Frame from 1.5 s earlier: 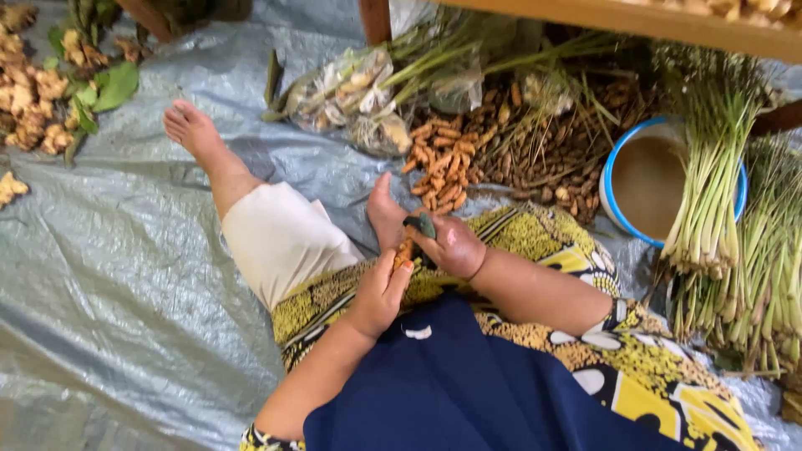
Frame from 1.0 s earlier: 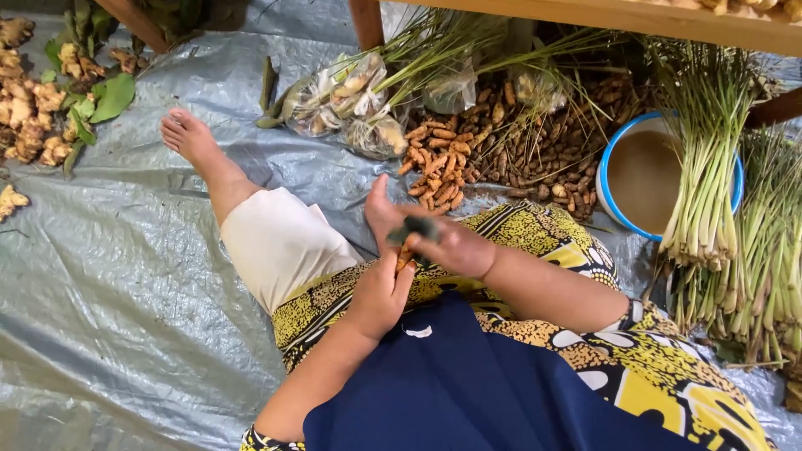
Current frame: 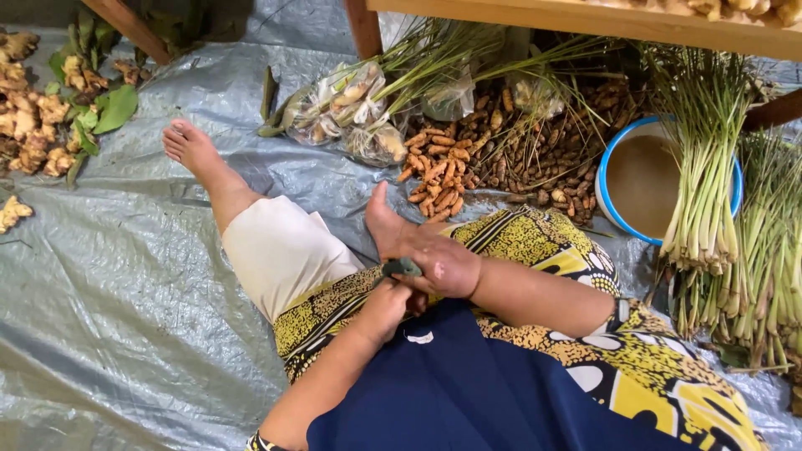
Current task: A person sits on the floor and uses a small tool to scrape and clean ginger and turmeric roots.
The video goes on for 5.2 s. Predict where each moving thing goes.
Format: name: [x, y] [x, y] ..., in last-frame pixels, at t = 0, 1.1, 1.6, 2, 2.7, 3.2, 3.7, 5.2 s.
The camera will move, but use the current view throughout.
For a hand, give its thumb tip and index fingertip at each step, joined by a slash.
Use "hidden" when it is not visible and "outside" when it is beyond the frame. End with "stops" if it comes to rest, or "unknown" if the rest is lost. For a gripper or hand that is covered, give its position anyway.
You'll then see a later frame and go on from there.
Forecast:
dark green cloth: [401, 268] [435, 231] [403, 258] [409, 227] [427, 230] [446, 210] [407, 223] [419, 233]
long orange turmeric root: hidden [434, 282] [420, 294] [420, 265] [425, 264] [420, 258] [411, 261] [401, 259]
left hand: [416, 283]/[427, 302] [427, 292]/[435, 301] [417, 271]/[419, 285] [426, 272]/[422, 272] [431, 277]/[420, 281] [417, 277]/[429, 272] [415, 278]/[413, 278] [394, 266]/[394, 261]
right hand: [391, 279]/[394, 254] [422, 220]/[418, 207] [405, 259]/[397, 236] [406, 224]/[401, 211] [431, 200]/[417, 211] [470, 173]/[445, 173] [408, 239]/[399, 207] [411, 235]/[408, 224]

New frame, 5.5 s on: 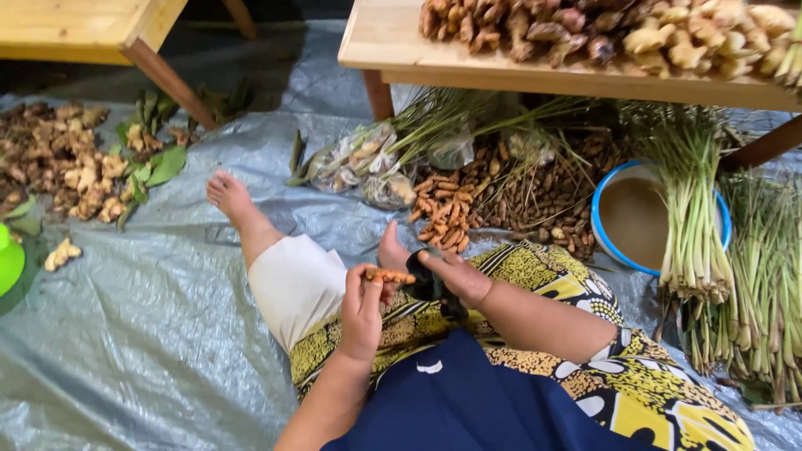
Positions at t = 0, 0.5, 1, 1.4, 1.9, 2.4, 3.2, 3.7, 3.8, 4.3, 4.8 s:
dark green cloth: [426, 277] [422, 277] [433, 279] [465, 203] [578, 6] outside outside hidden hidden hidden [511, 224]
long orange turmeric root: [390, 276] [385, 272] [399, 267] [445, 184] hidden hidden hidden hidden hidden hidden hidden
left hand: [377, 277]/[379, 270] [365, 277]/[367, 261] [384, 276]/[389, 257] [385, 276]/[392, 263] [390, 275]/[406, 278] [390, 273]/[408, 276] [391, 272]/[407, 275] [392, 276]/[404, 276] [388, 269]/[403, 271] [386, 261]/[398, 263] [384, 261]/[397, 265]
right hand: [414, 255]/[417, 262] [423, 276]/[406, 261] [427, 269]/[422, 267] [466, 188]/[460, 187] outside outside outside [526, 86]/[481, 73] [491, 133]/[496, 121] [496, 215]/[499, 216] [465, 217]/[467, 208]

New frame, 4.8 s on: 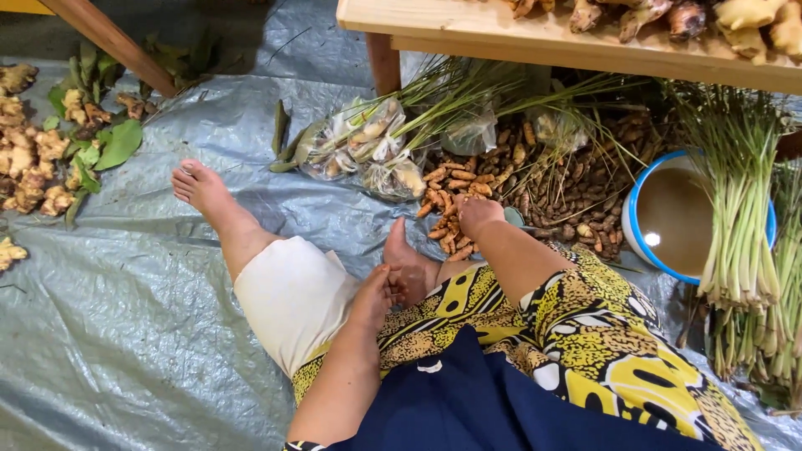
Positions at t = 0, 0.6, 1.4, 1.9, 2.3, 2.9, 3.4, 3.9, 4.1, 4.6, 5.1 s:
dark green cloth: [513, 218] [435, 257] [402, 276] [438, 252] [425, 285] [435, 286] [449, 278] [434, 268] [434, 280] [437, 267] [455, 255]
branched orange turmeric root: hidden [415, 253] [426, 285] [434, 309] [423, 309] [418, 290] [417, 285] [407, 279] [406, 281] [426, 293] [410, 282]
left hand: [384, 264]/[397, 266] [405, 264]/[413, 249] [411, 301]/[411, 281] [439, 325]/[445, 331] [426, 312]/[430, 306] [413, 303]/[414, 266] [414, 295]/[423, 295] [405, 293]/[413, 289] [404, 293]/[412, 293] [429, 305]/[425, 302] [407, 293]/[413, 284]
right hand: [465, 211]/[465, 200] [423, 266]/[427, 256] [407, 293]/[388, 276] [440, 234]/[431, 221] [423, 288]/[409, 271] [429, 269]/[410, 255] [437, 258]/[425, 249] [425, 288]/[419, 282] [436, 285]/[428, 275] [438, 272]/[435, 266] [446, 258]/[447, 239]

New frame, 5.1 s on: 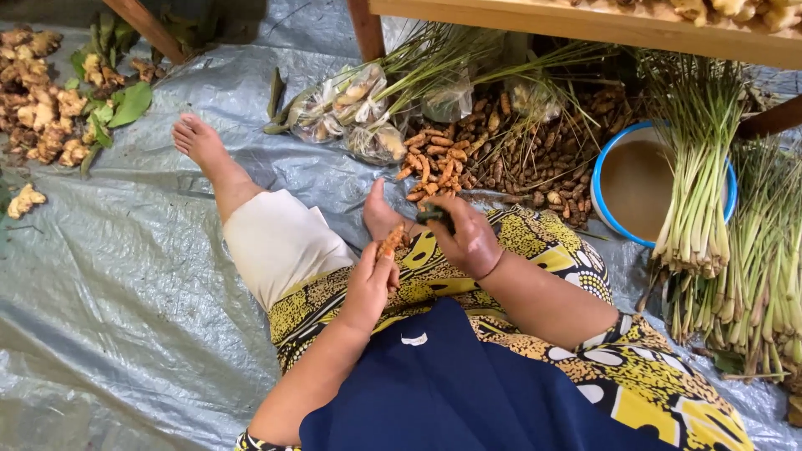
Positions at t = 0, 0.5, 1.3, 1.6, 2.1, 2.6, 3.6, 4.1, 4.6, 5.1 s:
dark green cloth: [435, 218] [434, 220] [429, 229] [410, 246] [421, 254] [419, 255] [417, 255] [416, 255] [427, 240] [412, 246]
left hand: [387, 254]/[395, 247] [387, 255]/[397, 250] [396, 260]/[406, 259] [389, 254]/[401, 252] [395, 261]/[407, 258] [393, 257]/[402, 249] [396, 253]/[393, 253] stops
right hand: [427, 221]/[427, 200] [427, 226]/[426, 210] [434, 201]/[427, 197] [405, 237]/[397, 220] [409, 248]/[403, 239] [405, 245]/[405, 231] [406, 248]/[404, 237] [413, 246]/[408, 238] [427, 217]/[429, 213] [403, 249]/[399, 237]

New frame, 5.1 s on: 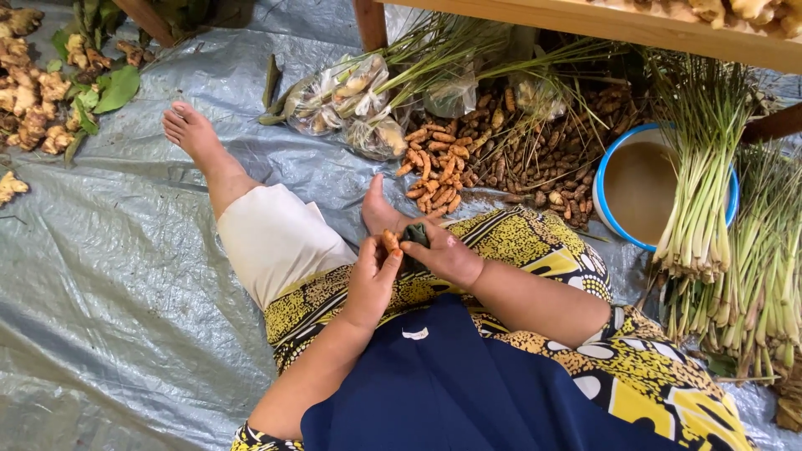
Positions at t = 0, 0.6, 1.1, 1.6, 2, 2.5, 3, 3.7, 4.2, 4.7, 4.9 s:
dark green cloth: [415, 241] [429, 228] [413, 253] [422, 255] [418, 249] [431, 242] [409, 239] [421, 252] [420, 252] [406, 249] [401, 250]
branched orange turmeric root: [390, 242] [389, 248] [393, 247] [402, 255] [400, 255] [388, 250] [400, 256] [411, 258] [410, 258] [386, 235] [386, 237]
left hand: [397, 251]/[394, 244] [383, 243]/[386, 241] [393, 247]/[399, 243] [395, 249]/[401, 245] [395, 249]/[400, 250] [386, 247]/[385, 238] [407, 254]/[402, 245] [415, 267]/[417, 263] [413, 261]/[416, 258] [384, 246]/[379, 234] [391, 248]/[384, 240]
right hand: [406, 244]/[401, 231] [446, 202]/[424, 190] [403, 255]/[403, 238] [415, 253]/[410, 230] [410, 253]/[412, 236] [428, 216]/[429, 217] [431, 214]/[391, 223] [421, 232]/[408, 236] [415, 231]/[411, 245] [402, 240]/[404, 234] [411, 247]/[395, 234]

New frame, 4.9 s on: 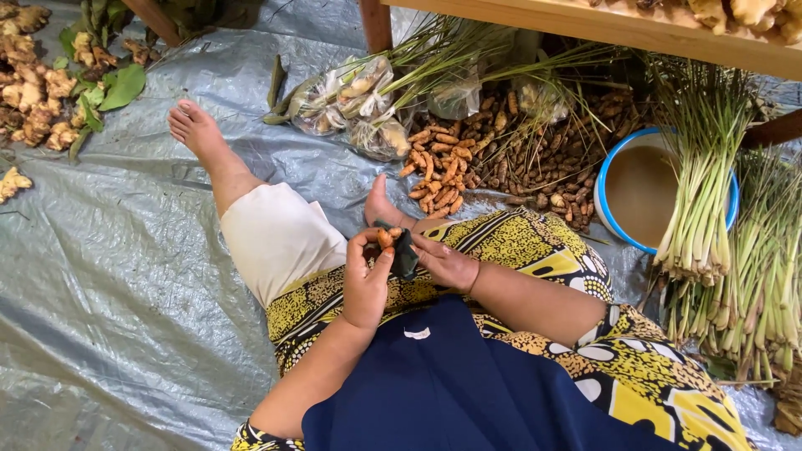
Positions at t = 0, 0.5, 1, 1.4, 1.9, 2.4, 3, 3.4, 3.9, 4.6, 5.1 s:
dark green cloth: [401, 251] [403, 253] [419, 248] [424, 256] [413, 259] [416, 259] [422, 243] [425, 237] [419, 247] stops
branched orange turmeric root: [387, 237] [394, 242] [401, 250] [400, 255] [399, 255] [398, 255] [406, 263] stops
left hand: [392, 248]/[385, 240] [399, 254]/[392, 249] [400, 251]/[404, 266] [410, 263]/[403, 256] [397, 261]/[403, 263] [397, 257]/[405, 271] [415, 269]/[401, 270] [411, 267]/[399, 275] [415, 271]/[402, 276] [405, 264]/[402, 281] [403, 268]/[405, 278]
right hand: [411, 247]/[395, 234] [406, 250]/[399, 233] [421, 236]/[411, 241] [422, 233]/[411, 231] [411, 254]/[404, 250] [414, 256]/[406, 247] [421, 232]/[415, 240] [429, 222]/[423, 225] [420, 233]/[413, 231] stops

